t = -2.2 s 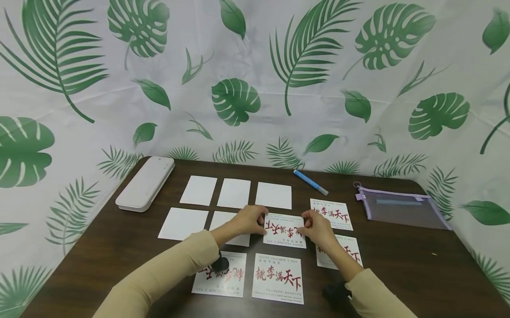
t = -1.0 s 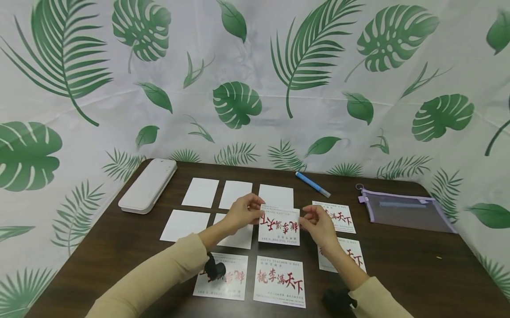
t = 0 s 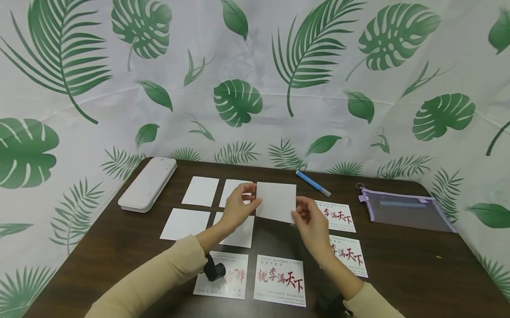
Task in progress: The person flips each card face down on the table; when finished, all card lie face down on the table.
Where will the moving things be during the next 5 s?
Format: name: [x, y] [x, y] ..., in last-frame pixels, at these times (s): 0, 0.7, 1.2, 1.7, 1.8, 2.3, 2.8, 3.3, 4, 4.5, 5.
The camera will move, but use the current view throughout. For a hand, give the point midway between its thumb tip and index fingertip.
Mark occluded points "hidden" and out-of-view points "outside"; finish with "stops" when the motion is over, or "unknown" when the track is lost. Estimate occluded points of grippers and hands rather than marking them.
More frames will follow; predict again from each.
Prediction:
white card with red calligraphy on one side: [276, 201] [278, 223] [281, 234] [282, 238] [283, 238] [295, 237] stops
left hand: [262, 193] [262, 220] [263, 235] [263, 241] [263, 241] [288, 214] [313, 210] [317, 207] [318, 209] [318, 209] [313, 198]
right hand: [295, 206] [300, 224] [300, 235] [301, 237] [302, 236] [335, 213] [349, 211] [349, 211] [349, 212] [353, 205] [349, 203]

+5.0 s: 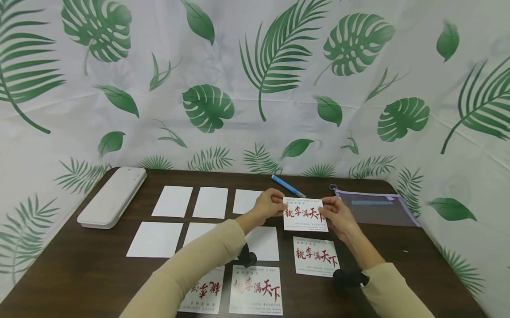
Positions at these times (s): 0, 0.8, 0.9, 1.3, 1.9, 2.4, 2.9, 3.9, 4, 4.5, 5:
white card with red calligraphy on one side: [305, 215] [301, 192] [295, 198] [300, 197] [301, 213] [302, 215] stops
left hand: [288, 202] [296, 186] [298, 183] [284, 195] [285, 217] [285, 222] [286, 223] [301, 243] [301, 245] [301, 245] [301, 236]
right hand: [322, 205] [301, 205] [306, 200] [321, 199] [320, 214] [321, 218] [322, 218] [331, 243] [331, 246] [334, 247] [333, 238]

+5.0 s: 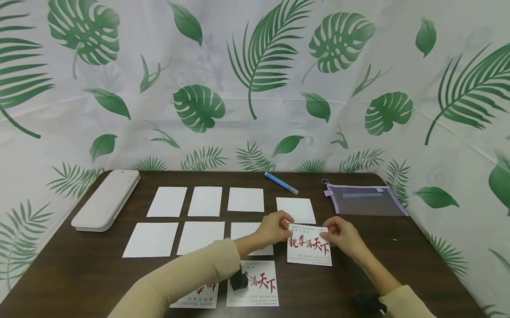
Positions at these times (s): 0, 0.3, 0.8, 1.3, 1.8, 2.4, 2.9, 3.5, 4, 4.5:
white card with red calligraphy on one side: [308, 245] [302, 233] [298, 203] [296, 206] [301, 225] [305, 240] stops
left hand: [294, 229] [289, 217] [292, 200] [278, 207] [284, 224] [288, 246] [285, 249] [285, 250] [283, 241] [221, 244]
right hand: [325, 231] [315, 222] [297, 220] [318, 210] [322, 225] [324, 238] [324, 242] [325, 242] [321, 235] [259, 242]

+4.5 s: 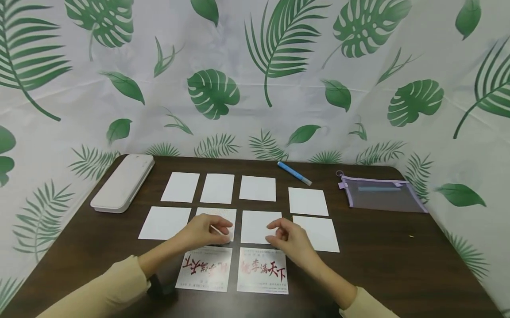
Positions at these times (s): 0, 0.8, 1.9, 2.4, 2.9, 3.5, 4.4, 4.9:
white card with red calligraphy on one side: [205, 269] [197, 267] [198, 255] [206, 242] [216, 217] [215, 217] [196, 255] [194, 263]
left hand: [233, 233] [192, 253] [194, 235] [196, 225] [211, 214] [200, 214] [182, 249] [181, 256]
right hand: [271, 234] [224, 253] [231, 240] [232, 226] [218, 234] [240, 215] [225, 255] [223, 263]

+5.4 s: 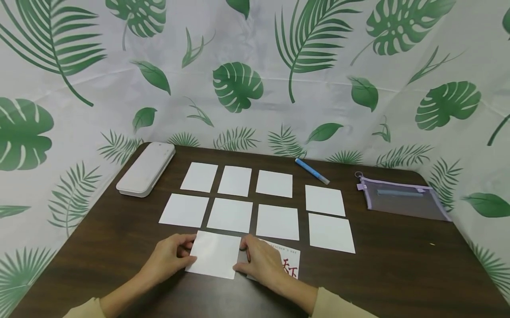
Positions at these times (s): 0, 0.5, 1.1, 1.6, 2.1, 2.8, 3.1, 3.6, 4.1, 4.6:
white card with red calligraphy on one side: [277, 264] [277, 264] [279, 264] [280, 265] [280, 268] [276, 254] [277, 240] [282, 216] [273, 212] [277, 227]
left hand: [198, 247] [207, 241] [261, 249] [262, 251] [262, 251] [258, 231] [257, 221] [264, 213] [254, 205] [255, 222]
right hand: [240, 257] [259, 244] [294, 257] [296, 258] [298, 255] [296, 237] [284, 234] [271, 236] [294, 215] [296, 228]

